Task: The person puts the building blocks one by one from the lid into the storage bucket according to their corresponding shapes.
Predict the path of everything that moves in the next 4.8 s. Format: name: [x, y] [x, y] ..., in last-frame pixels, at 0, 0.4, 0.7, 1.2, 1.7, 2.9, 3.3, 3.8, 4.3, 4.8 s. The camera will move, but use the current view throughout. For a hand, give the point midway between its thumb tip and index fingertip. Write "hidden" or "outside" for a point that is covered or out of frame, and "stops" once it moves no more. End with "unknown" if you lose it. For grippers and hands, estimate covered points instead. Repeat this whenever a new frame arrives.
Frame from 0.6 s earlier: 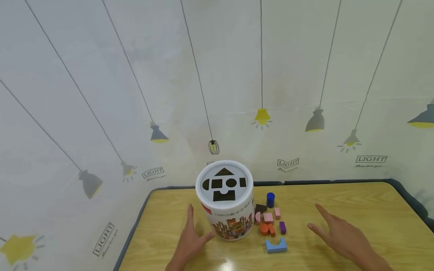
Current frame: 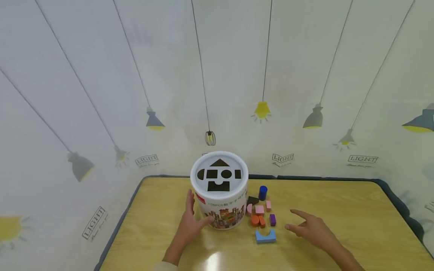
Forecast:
light blue arch block: [266, 238] [266, 238] [266, 238] [266, 238] [264, 236] [265, 233] [265, 225] [263, 216] [261, 208] [255, 199]
left hand: [203, 199] [208, 195] [208, 195] stops
right hand: [285, 213] [278, 218] [272, 223] [265, 228] [263, 234] [263, 228] [263, 221] [262, 212] [260, 209] [255, 199]

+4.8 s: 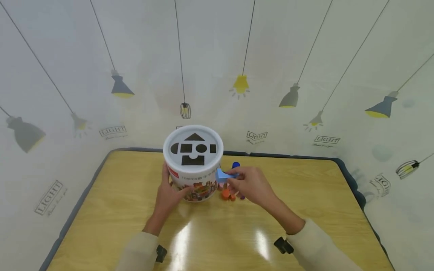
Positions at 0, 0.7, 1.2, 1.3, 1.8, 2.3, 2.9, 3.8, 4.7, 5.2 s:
light blue arch block: [227, 176] [214, 163] [203, 161] [202, 160] [194, 160] [190, 160] [191, 159] hidden hidden hidden
right hand: [226, 177] [215, 164] [205, 161] [204, 161] [196, 159] [192, 158] [193, 158] [205, 154] [228, 156] [236, 164]

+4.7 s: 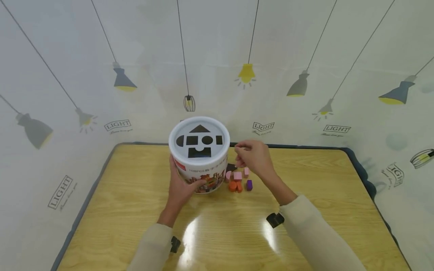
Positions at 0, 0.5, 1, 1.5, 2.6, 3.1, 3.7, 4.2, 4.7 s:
purple rectangular block: [249, 184] [249, 184] [249, 184] [249, 184] [249, 183] [248, 183] [250, 180] [252, 171] [250, 166]
right hand: [234, 148] [243, 157] [248, 165] [249, 172] [247, 179] [245, 179] [247, 177] [248, 169] [247, 163]

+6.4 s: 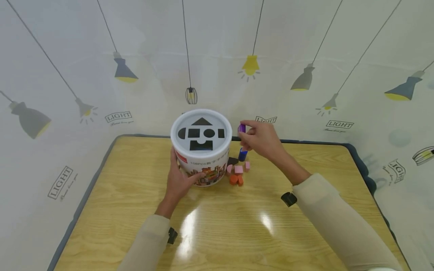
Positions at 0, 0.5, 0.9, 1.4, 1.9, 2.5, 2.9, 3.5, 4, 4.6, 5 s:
purple rectangular block: [241, 129] [234, 130] [230, 128] [224, 127] [222, 127] hidden hidden hidden hidden hidden hidden
right hand: [238, 129] [231, 129] [227, 129] [221, 128] [219, 129] [224, 127] [234, 130] [245, 141] [247, 148] [246, 154] [246, 157]

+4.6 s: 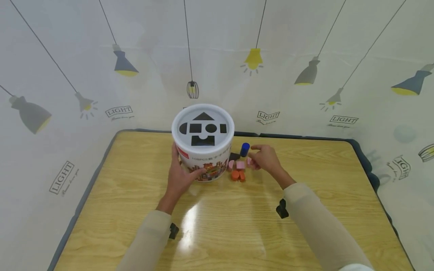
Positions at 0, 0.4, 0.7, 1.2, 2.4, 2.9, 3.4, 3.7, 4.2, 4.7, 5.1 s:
pink rectangular block: [250, 162] [250, 162] [250, 162] [249, 161] [250, 161] [250, 159] [248, 155] [245, 152] [242, 149] [241, 146] [239, 143]
right hand: [248, 150] [248, 153] [248, 157] [247, 159] [248, 159] [248, 158] [246, 155] [244, 152] [240, 150] [238, 146] [237, 144]

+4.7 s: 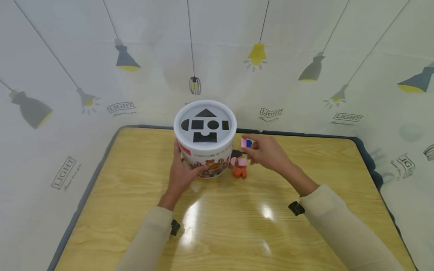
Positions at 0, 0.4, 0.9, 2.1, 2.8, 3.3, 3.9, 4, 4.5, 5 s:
pink rectangular block: [243, 143] [242, 140] [239, 135] [231, 122] [228, 123] hidden hidden hidden hidden hidden
right hand: [240, 143] [240, 141] [236, 136] [229, 123] [226, 122] [227, 121] [230, 122] [233, 121] [240, 128] [244, 138]

